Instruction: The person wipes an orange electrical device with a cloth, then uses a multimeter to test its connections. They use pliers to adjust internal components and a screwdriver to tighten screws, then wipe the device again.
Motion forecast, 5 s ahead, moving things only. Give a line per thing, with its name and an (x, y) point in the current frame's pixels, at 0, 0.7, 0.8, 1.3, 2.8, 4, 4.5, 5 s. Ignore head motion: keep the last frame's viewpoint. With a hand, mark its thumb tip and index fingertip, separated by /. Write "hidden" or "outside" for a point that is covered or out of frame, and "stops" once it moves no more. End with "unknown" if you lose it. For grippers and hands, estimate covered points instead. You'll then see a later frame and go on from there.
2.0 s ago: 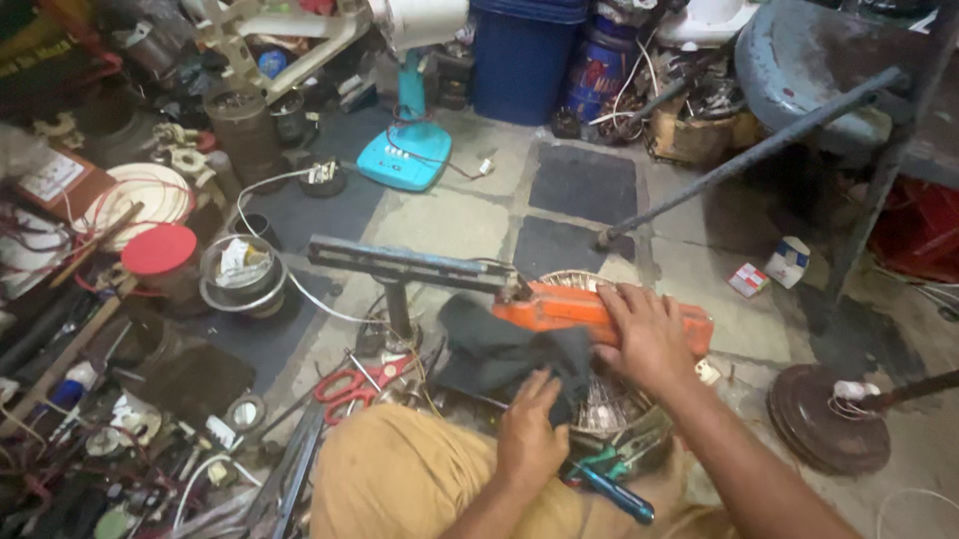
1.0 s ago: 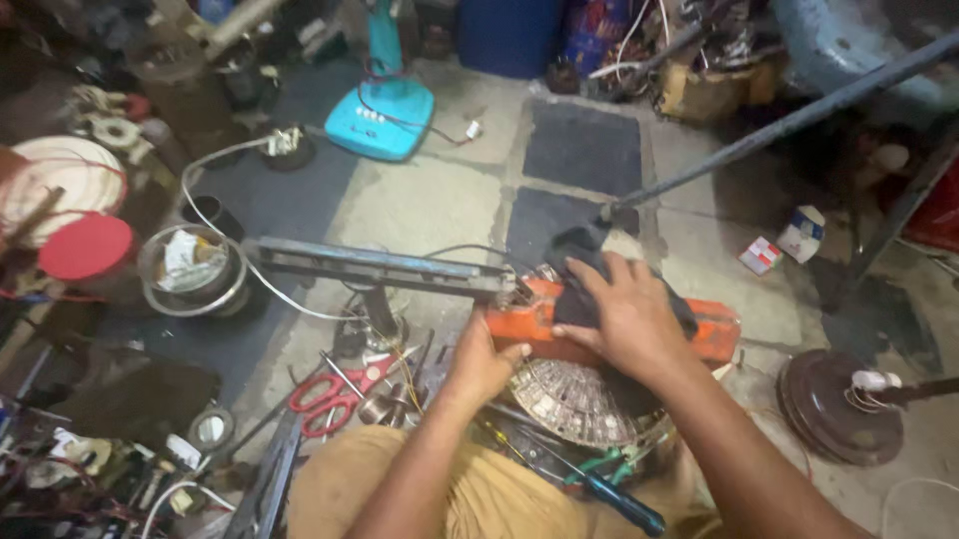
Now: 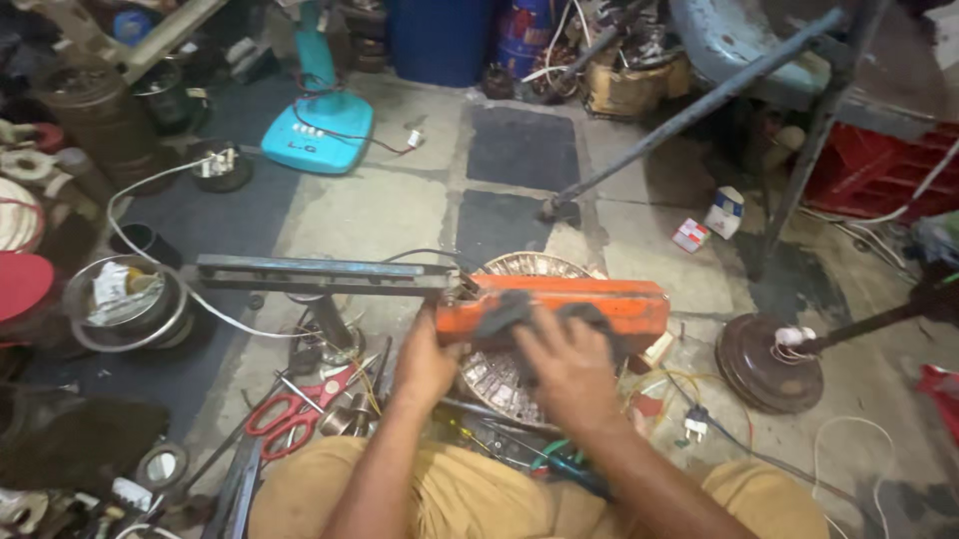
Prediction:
dark cloth: (539, 319) (618, 260) (566, 295) (604, 274) (596, 424) (554, 497) (586, 470) (535, 460)
left hand: (460, 347)/(447, 301) (490, 340)/(443, 290) (490, 341)/(443, 295) (491, 336)/(451, 302) (693, 292)/(687, 278) (514, 487)/(523, 468) (545, 485)/(567, 451) (507, 410)/(530, 413)
right hand: (541, 383)/(523, 328) (621, 306)/(642, 247) (538, 325)/(519, 260) (597, 291)/(605, 276) outside/(560, 478) (570, 530)/(555, 466) (563, 513)/(566, 439) (551, 467)/(546, 419)

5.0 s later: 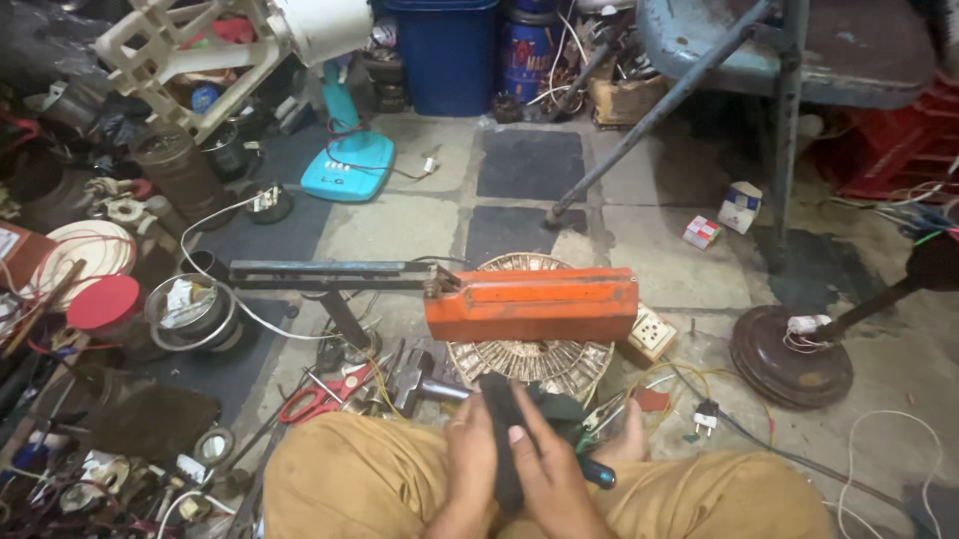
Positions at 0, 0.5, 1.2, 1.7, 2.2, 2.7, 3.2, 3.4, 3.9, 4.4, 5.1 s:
dark cloth: (506, 434) (519, 437) (511, 391) (506, 392) (504, 393) (510, 390) (508, 391) (508, 394) (510, 395) (512, 388) (526, 389)
orange heat sealer with hinged metal arm: (512, 304) (512, 304) (513, 306) (508, 307) (507, 309) (514, 309) (516, 309) (515, 311) (515, 313) (518, 308) (539, 311)
left hand: (483, 391)/(508, 395) (493, 394)/(510, 382) (501, 348)/(496, 317) (499, 347)/(483, 293) (501, 348)/(486, 295) (502, 347)/(488, 293) (502, 345)/(487, 290) (501, 346)/(486, 292) (501, 347)/(488, 293) (496, 340)/(490, 294) (513, 345)/(508, 330)
right hand: (514, 437)/(515, 396) (513, 452)/(522, 400) (590, 311)/(604, 268) (592, 312)/(601, 276) (595, 308)/(604, 275) (593, 309)/(610, 273) (595, 308)/(611, 273) (589, 308)/(603, 273) (573, 308)/(581, 276) (559, 303)/(571, 271) (557, 331)/(575, 285)

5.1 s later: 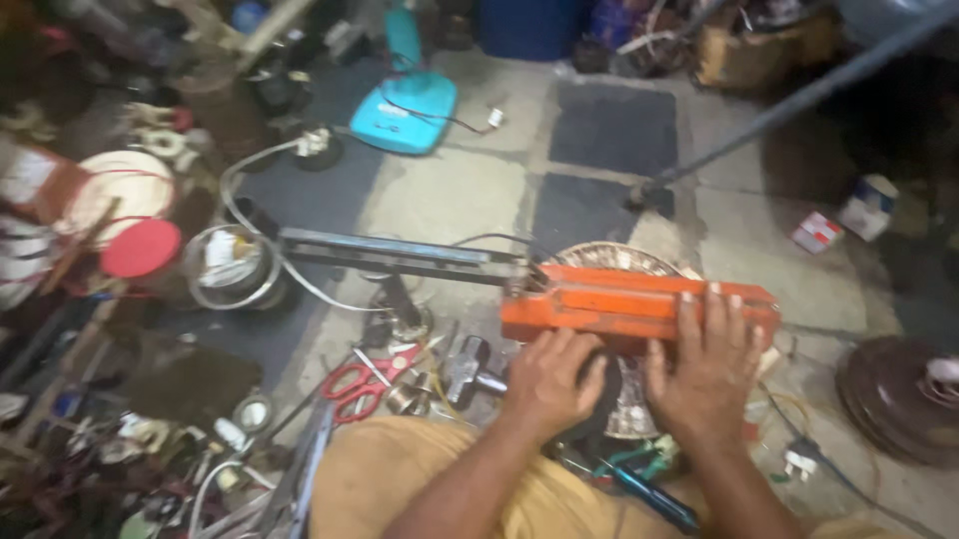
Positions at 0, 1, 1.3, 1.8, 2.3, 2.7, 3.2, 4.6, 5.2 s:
dark cloth: (596, 397) (558, 448) (558, 448) (558, 448) (558, 448) (558, 448) (558, 448) (558, 448) (545, 424)
black power cord with plug: hidden (315, 416) (262, 396) (310, 386) outside hidden (839, 396) (748, 362) (757, 365)
left hand: (605, 362)/(601, 342) (333, 380)/(333, 371) (263, 364)/(241, 352) (322, 381)/(308, 377) outside/(26, 522) unknown
right hand: (653, 344)/(686, 293) (661, 371)/(683, 312) (659, 367)/(684, 309) (670, 374)/(693, 310) (633, 365)/(647, 308) (596, 414)/(599, 313) (783, 392)/(816, 354) (728, 370)/(765, 343) (769, 420)/(776, 394)

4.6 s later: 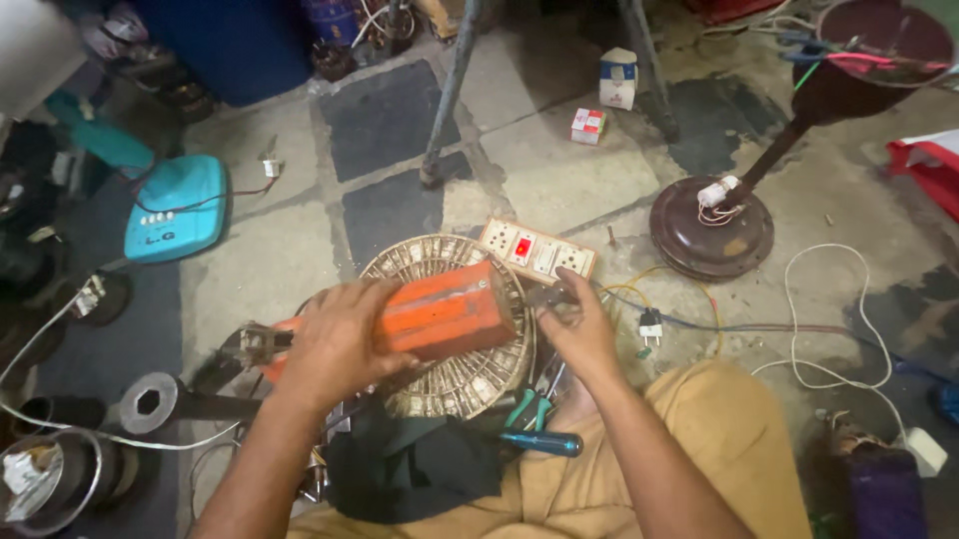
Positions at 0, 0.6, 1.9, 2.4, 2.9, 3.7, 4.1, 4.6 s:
dark cloth: (412, 464) (397, 460) outside (524, 529) (506, 499) stops
orange heat sealer with hinged metal arm: (408, 319) (376, 325) stops
black power cord with plug: (551, 296) (546, 312) (533, 317) stops
yellow test leads with plug: (653, 307) (653, 307) (621, 316) (595, 341) (586, 354) (461, 418) (433, 377) (375, 383)
left hand: (412, 365)/(401, 280) (468, 496)/(457, 452) outside/(515, 537) (484, 500)/(479, 479) (416, 442)/(426, 438) (455, 476)/(462, 431) (412, 458)/(406, 417) (390, 427)/(382, 416)
right hand: (543, 311)/(562, 270) (581, 342)/(581, 314) (588, 379)/(575, 371) (507, 452)/(517, 441) (472, 461)/(464, 443) outside/(479, 499) (632, 273)/(622, 255) (630, 250)/(643, 239)

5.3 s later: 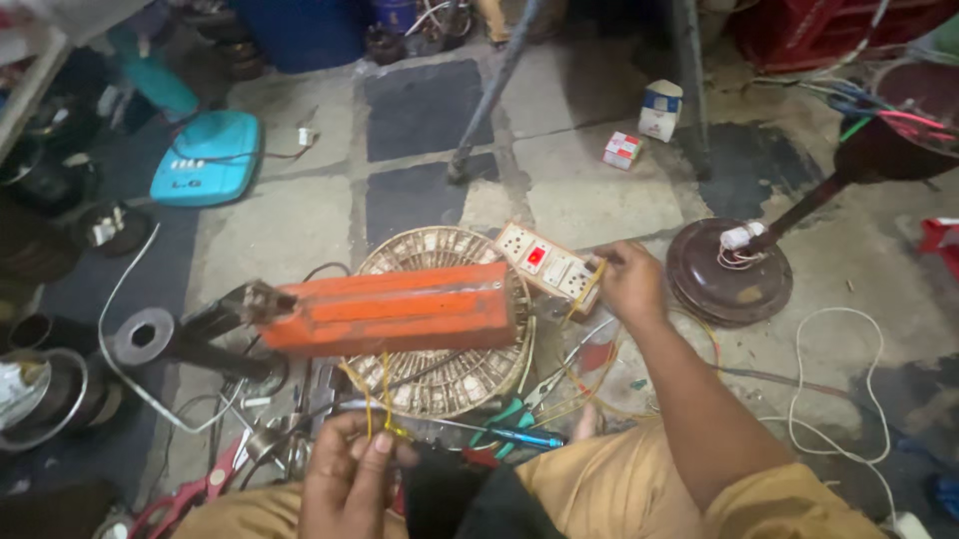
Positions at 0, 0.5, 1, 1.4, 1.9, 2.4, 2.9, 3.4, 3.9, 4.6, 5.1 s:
yellow test leads with plug: (378, 397) (397, 392) (395, 398) (386, 400) (477, 357) (569, 347) (583, 368) (573, 351) (578, 350) stops
left hand: (385, 443)/(383, 426) (405, 439)/(402, 431) (403, 441)/(401, 427) (390, 445)/(387, 432) (476, 403)/(465, 393) (542, 370)/(539, 367) (533, 372)/(529, 365) (533, 372)/(532, 369) (540, 376)/(536, 374) stops
right hand: (601, 260)/(599, 250) (588, 261)/(593, 251) (590, 269)/(590, 260) (594, 264)/(595, 255) (603, 281)/(602, 262) (614, 329)/(602, 326) (629, 300)/(629, 297) (627, 310)/(620, 304) (630, 304)/(629, 299) (621, 309)/(620, 302) (623, 309)/(622, 301)

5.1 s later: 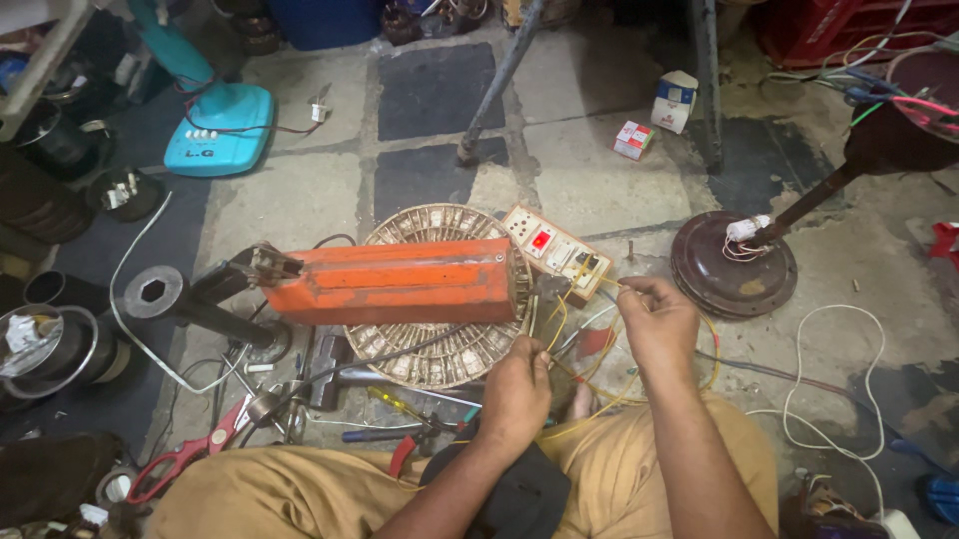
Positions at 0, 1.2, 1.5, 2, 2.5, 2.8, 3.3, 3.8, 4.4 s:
left hand: (543, 353)/(540, 349) (544, 355)/(542, 350) (533, 382)/(530, 366) (452, 336)/(460, 308) (449, 306)/(451, 286) (450, 310)/(450, 291) stops
right hand: (624, 292)/(623, 284) (602, 296)/(598, 285) (619, 284)/(617, 274) (612, 291)/(608, 276) (600, 289)/(597, 274) (595, 293)/(589, 280) stops

